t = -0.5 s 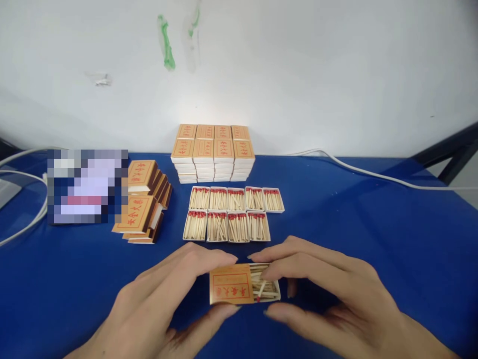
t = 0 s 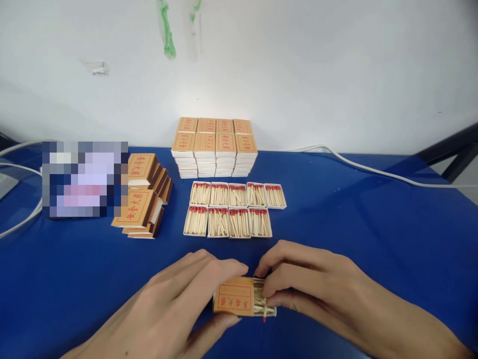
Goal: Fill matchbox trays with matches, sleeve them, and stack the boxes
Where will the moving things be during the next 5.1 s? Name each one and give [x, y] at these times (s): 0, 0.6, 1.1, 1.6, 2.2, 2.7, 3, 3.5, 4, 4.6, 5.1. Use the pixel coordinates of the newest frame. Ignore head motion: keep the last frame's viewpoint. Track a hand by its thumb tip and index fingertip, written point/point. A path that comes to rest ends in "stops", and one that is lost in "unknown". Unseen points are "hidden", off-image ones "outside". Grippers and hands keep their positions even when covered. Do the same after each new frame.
orange matchbox sleeve: [234, 296] [238, 313] [239, 311] [232, 289] [232, 288] [236, 293] [247, 312] [249, 335] [251, 357] [289, 154] [258, 153]
white tray of matches: [264, 297] [266, 329] [267, 324] [260, 284] [260, 281] [260, 292] hidden hidden hidden hidden hidden
left hand: [225, 301]/[246, 272] [230, 317]/[249, 300] [247, 308]/[253, 276] [222, 294]/[242, 271] [224, 289]/[243, 267] [232, 304]/[247, 275] [245, 327]/[258, 275] [239, 309]/[259, 240] outside/[250, 234] outside/[246, 237] [255, 350]/[245, 243]
right hand: [269, 294]/[265, 306] [271, 328]/[270, 347] [268, 316]/[270, 325] [273, 274]/[265, 281] [258, 288]/[254, 267] [254, 324]/[247, 278] outside/[247, 287] unknown

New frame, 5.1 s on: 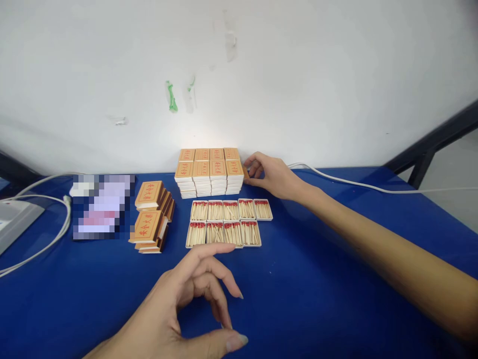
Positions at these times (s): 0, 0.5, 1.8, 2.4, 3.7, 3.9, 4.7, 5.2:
orange matchbox sleeve: [146, 225] [146, 225] [189, 283] [208, 296] [210, 261] [213, 264] [219, 277] [224, 285]
white tray of matches: [263, 209] [263, 209] [267, 212] [268, 214] [259, 230] [248, 253] [250, 274] [253, 289]
left hand: [245, 335]/[236, 250] [146, 219]/[126, 209] [197, 269]/[204, 239] [232, 307]/[224, 268] [211, 265]/[214, 244] [212, 270]/[219, 247] [219, 283]/[231, 257] [234, 305]/[224, 241]
right hand: [242, 181]/[245, 169] [242, 179]/[248, 166] [276, 221]/[264, 205] [265, 221]/[260, 201] [261, 240]/[256, 219] [255, 261]/[247, 236] [256, 284]/[239, 261] [252, 309]/[248, 266]

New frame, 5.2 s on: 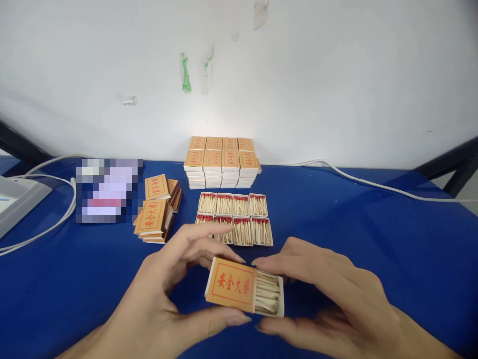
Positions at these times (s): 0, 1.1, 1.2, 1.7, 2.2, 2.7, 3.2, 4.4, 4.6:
orange matchbox sleeve: [232, 284] [251, 294] [252, 293] [253, 289] [258, 301] [255, 280] [257, 271] [257, 162] [259, 162]
white tray of matches: [268, 294] [256, 343] [255, 341] [254, 328] hidden hidden hidden hidden hidden
left hand: [245, 309]/[238, 237] [251, 298]/[261, 249] [254, 302]/[266, 257] [262, 315]/[275, 301] [264, 326]/[270, 317] [257, 306]/[256, 296] [247, 296]/[245, 285] [108, 134]/[138, 128] [156, 114]/[172, 146]
right hand: [266, 317]/[262, 267] outside/[238, 275] outside/[238, 274] [247, 340]/[235, 271] [249, 330]/[239, 275] [256, 305]/[252, 258] [264, 282]/[257, 251] [254, 167]/[258, 159] [251, 168]/[258, 158]

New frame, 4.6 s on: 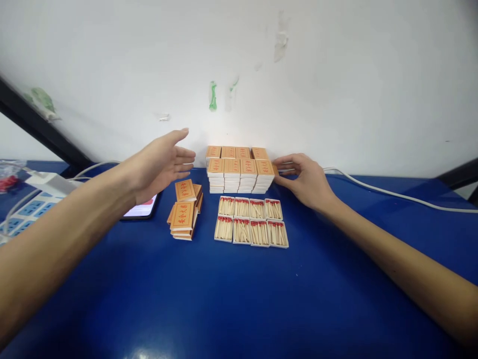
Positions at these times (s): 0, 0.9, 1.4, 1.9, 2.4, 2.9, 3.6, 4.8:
orange matchbox sleeve: [183, 215] [183, 215] [183, 215] [183, 215] [183, 215] [183, 215] [182, 213] [229, 286]
left hand: [189, 129]/[196, 153] [222, 129]/[232, 163] [231, 134]/[237, 152] stops
right hand: [267, 174]/[272, 165] [271, 172]/[267, 167] [274, 169]/[254, 160] [275, 166]/[253, 162] [273, 163]/[255, 163] [285, 162]/[277, 162] [308, 202]/[300, 191] [283, 229]/[288, 228]

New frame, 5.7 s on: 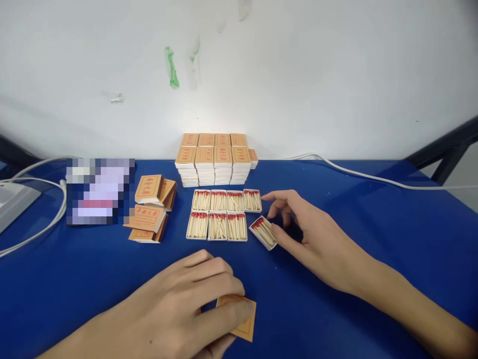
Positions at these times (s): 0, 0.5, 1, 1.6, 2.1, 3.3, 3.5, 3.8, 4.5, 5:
orange matchbox sleeve: [238, 316] [233, 285] [227, 260] [228, 266] [226, 267] hidden hidden [255, 323] [259, 269] [256, 154]
white tray of matches: [264, 232] [273, 228] [264, 254] [264, 263] [266, 266] hidden hidden hidden hidden hidden
left hand: [224, 308]/[257, 311] [228, 290]/[246, 273] [226, 268]/[228, 240] [228, 278]/[237, 250] [235, 285]/[229, 250] outside/[255, 252] outside/[256, 253] outside/[253, 257] [247, 317]/[243, 243] [222, 312]/[236, 276]
right hand: [268, 222]/[262, 205] [267, 236]/[273, 222] [265, 264]/[261, 246] [268, 268]/[260, 257] [265, 275]/[260, 252] unknown

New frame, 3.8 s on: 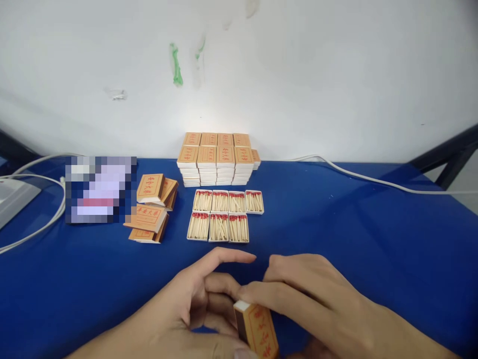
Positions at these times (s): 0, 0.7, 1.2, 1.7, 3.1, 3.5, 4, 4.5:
orange matchbox sleeve: [258, 328] [263, 275] [258, 153] stops
orange matchbox sleeve: [149, 187] [149, 187] [149, 187] [149, 187] hidden [237, 301] [239, 303] [220, 254]
white tray of matches: [254, 201] [254, 201] [254, 201] [254, 201] [266, 214] [270, 214] stops
left hand: outside/[255, 259] [250, 322]/[246, 245] [224, 315]/[240, 280] unknown
right hand: outside/[247, 299] [268, 300]/[257, 241] [255, 163]/[261, 152] [249, 162]/[258, 151] [265, 224]/[260, 195] [267, 222]/[256, 196] [265, 218]/[266, 203] [268, 221]/[263, 201]

